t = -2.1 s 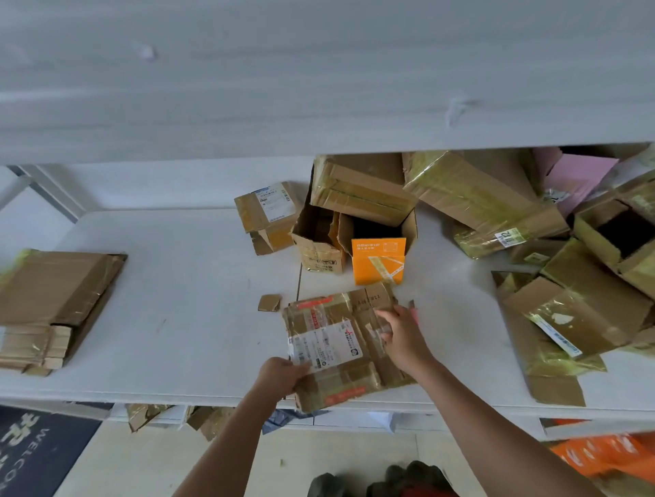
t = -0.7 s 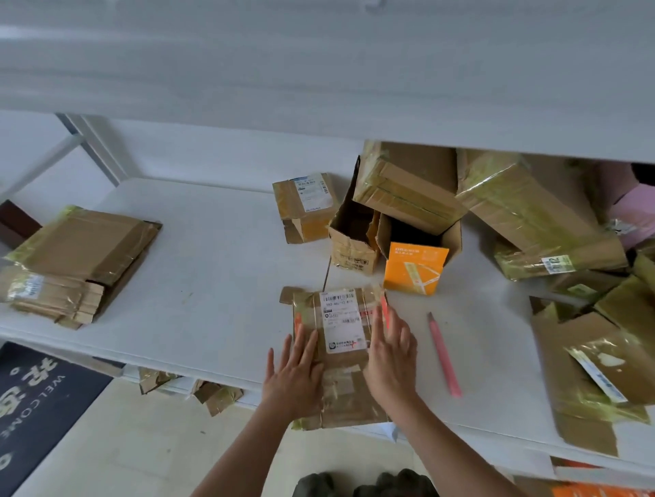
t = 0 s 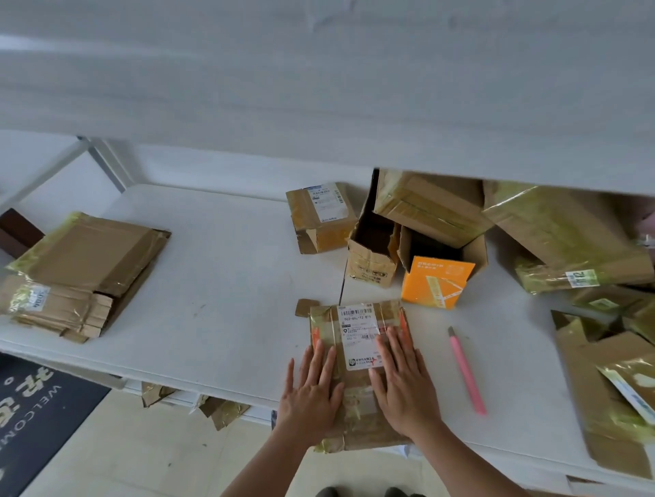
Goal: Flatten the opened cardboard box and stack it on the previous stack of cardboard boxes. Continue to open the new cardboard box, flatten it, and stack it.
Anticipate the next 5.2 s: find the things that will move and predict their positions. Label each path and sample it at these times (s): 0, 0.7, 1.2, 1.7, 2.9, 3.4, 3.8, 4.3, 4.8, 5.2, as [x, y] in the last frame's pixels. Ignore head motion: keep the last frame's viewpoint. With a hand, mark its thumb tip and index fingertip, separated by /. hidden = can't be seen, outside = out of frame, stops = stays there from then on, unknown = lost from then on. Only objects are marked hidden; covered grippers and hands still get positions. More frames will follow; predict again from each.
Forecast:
flattened cardboard box with red tape and white label: [360, 375] [368, 371] [285, 338] [171, 289] [179, 285] stops
medium brown taped box with white label: [432, 207] [432, 207] [432, 207] [432, 207] [432, 207] [432, 207] [424, 207] [405, 188] [288, 199] [268, 303]
left hand: [339, 382]/[328, 361] [326, 370]/[315, 372] [240, 349]/[229, 343] [125, 312]/[127, 286] [175, 283]/[182, 259] [351, 242]/[343, 208] [387, 222]/[381, 181] [359, 214]/[366, 160] [233, 205]/[214, 169] [219, 260]/[206, 252]
right hand: [374, 364]/[382, 335] [407, 369]/[419, 365] [322, 346]/[329, 323] [201, 303]/[217, 288] [251, 282]/[266, 253] [441, 253]/[470, 227] [459, 238]/[481, 235] [444, 224]/[479, 199] [338, 240]/[395, 196] [301, 297]/[334, 271]

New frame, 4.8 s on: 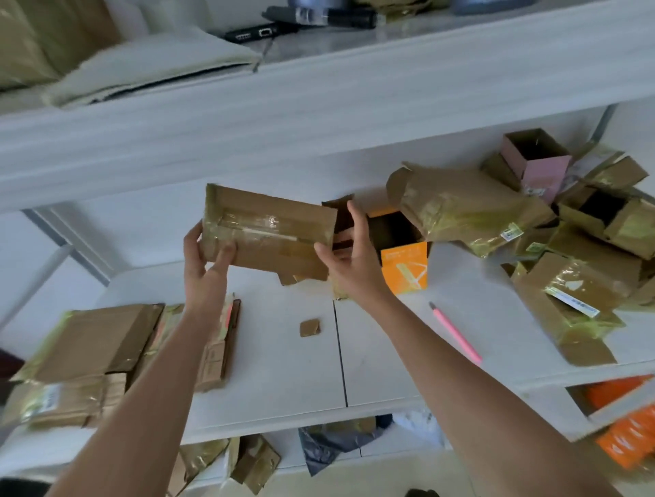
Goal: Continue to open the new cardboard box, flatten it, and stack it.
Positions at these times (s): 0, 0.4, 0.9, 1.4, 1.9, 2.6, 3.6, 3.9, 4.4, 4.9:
medium brown taped box with white label: [269, 232] [276, 321] [356, 336] [368, 330] [365, 330] [374, 329] [368, 337] [368, 337] [368, 336] [357, 335]
pink utility knife: [455, 333] [455, 333] [455, 333] [455, 333] [451, 318] [406, 263] [358, 269] [356, 274] [363, 289] [422, 322]
left hand: [231, 243]/[211, 220] [228, 292]/[214, 292] [332, 300]/[315, 288] [343, 290]/[329, 278] [342, 291]/[320, 276] [345, 296]/[329, 286] [328, 295]/[309, 293] [324, 294]/[307, 292] [317, 295]/[305, 295] [319, 296]/[307, 299]
right hand: [317, 244]/[347, 202] [302, 296]/[321, 272] [395, 304]/[418, 315] [421, 283]/[426, 305] [447, 319]/[454, 322] [386, 263]/[383, 267] [340, 269]/[347, 273] [336, 274]/[343, 278] [341, 289]/[349, 289] [392, 322]/[407, 325]

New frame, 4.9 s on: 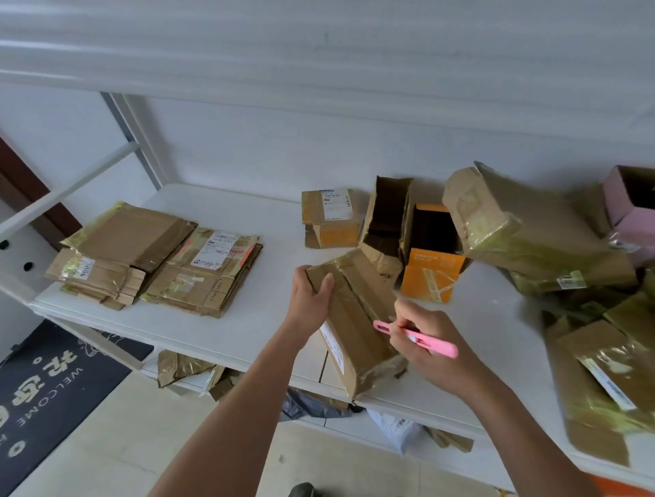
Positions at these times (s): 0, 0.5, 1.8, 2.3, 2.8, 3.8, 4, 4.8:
medium brown taped box with white label: [355, 322] [367, 321] [389, 318] [389, 318] [389, 321] [356, 314] [352, 311] [386, 319]
pink utility knife: [417, 339] [514, 381] [501, 343] [499, 347] [507, 381] [457, 298] [431, 317] [488, 325]
left hand: [328, 271]/[317, 269] [334, 276]/[313, 276] [413, 329]/[381, 267] [412, 326]/[381, 266] [414, 331]/[382, 267] [333, 289]/[288, 279] [348, 294]/[328, 290] [404, 341]/[386, 260]
right hand: [387, 325]/[401, 336] [479, 358]/[493, 377] [482, 317]/[475, 324] [478, 319]/[474, 331] [476, 351]/[482, 368] [438, 276]/[439, 283] [413, 290]/[415, 300] [473, 300]/[475, 310]

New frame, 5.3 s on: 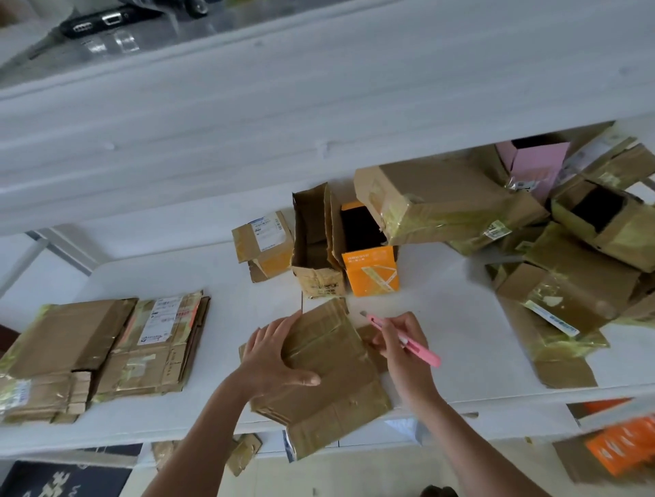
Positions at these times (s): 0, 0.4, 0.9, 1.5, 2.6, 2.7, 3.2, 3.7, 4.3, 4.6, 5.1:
medium brown taped box with white label: [319, 375] [317, 374] [318, 376] [319, 377] [283, 359] [266, 355] [257, 354] [256, 361] [261, 354] stops
pink utility knife: [402, 339] [389, 327] [391, 321] [418, 357] [422, 349] stops
left hand: [325, 376]/[301, 310] [325, 374]/[300, 310] [327, 371]/[301, 311] [329, 375]/[302, 312] [277, 330]/[243, 315] [252, 330]/[231, 309] [246, 353]/[224, 328] [231, 354]/[212, 333] [249, 361]/[216, 335] [259, 370]/[221, 344] [231, 376]/[221, 332]
right hand: [383, 322]/[383, 331] [367, 313]/[368, 322] [369, 309]/[373, 319] [390, 347]/[398, 358] [297, 325]/[311, 282] [281, 324]/[297, 272] [248, 347]/[268, 298] [279, 353]/[259, 306] [275, 335]/[246, 297] [270, 330]/[257, 299] [279, 331]/[271, 297]

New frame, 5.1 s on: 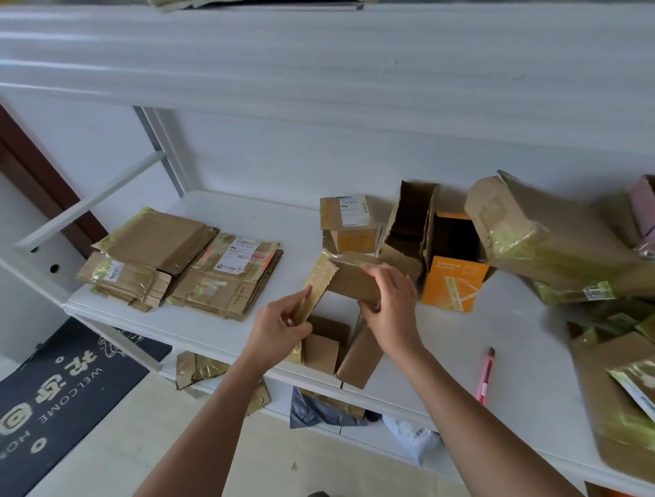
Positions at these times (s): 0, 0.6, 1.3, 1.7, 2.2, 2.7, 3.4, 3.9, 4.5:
medium brown taped box with white label: [340, 316] [343, 312] [328, 307] [330, 315] [343, 293] [338, 335] [336, 340] [336, 361] [261, 289]
left hand: [307, 324]/[310, 283] [335, 338]/[291, 299] [277, 319]/[276, 325] [293, 307]/[264, 311] [275, 304]/[292, 266] [316, 379]/[339, 357] [317, 374]/[302, 335] [292, 355]/[268, 359] [199, 323]/[203, 321]
right hand: [358, 303]/[365, 270] [368, 297]/[375, 264] [363, 299]/[373, 264] [372, 274]/[368, 279] [417, 262]/[403, 256] [414, 369]/[405, 359] [366, 357]/[371, 326] [371, 374]/[370, 343] [305, 308]/[342, 268]

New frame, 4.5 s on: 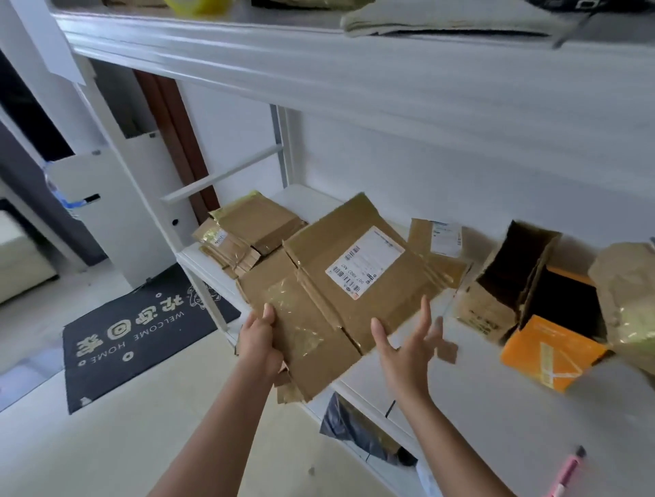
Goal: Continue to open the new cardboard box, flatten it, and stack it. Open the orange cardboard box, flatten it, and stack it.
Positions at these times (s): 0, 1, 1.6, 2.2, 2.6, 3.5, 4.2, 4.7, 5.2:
medium brown taped box with white label: [336, 290] [242, 224] [249, 229] [245, 217] stops
small cardboard box with amber tape: [438, 249] [438, 249] [438, 249] [438, 249] [438, 252] [398, 326] [410, 387] [427, 393] [426, 391]
pink utility knife: [565, 475] [565, 475] [565, 475] [565, 475] [565, 475] [565, 475] [565, 475] [533, 472] [494, 357]
left hand: [274, 302]/[277, 302] [219, 243]/[213, 234] [230, 246]/[227, 224] [276, 231]/[279, 219] [329, 277]/[335, 264] [360, 318]/[369, 306] [408, 355]/[390, 355] [415, 363]/[410, 347] [417, 367]/[407, 354]
right hand: [372, 322]/[421, 294] [257, 237]/[273, 227] [247, 238]/[264, 222] [391, 251]/[410, 229] [421, 255]/[430, 246] [435, 332]/[443, 318] [431, 429]/[465, 395] outside/[558, 485] [465, 337]/[461, 344]

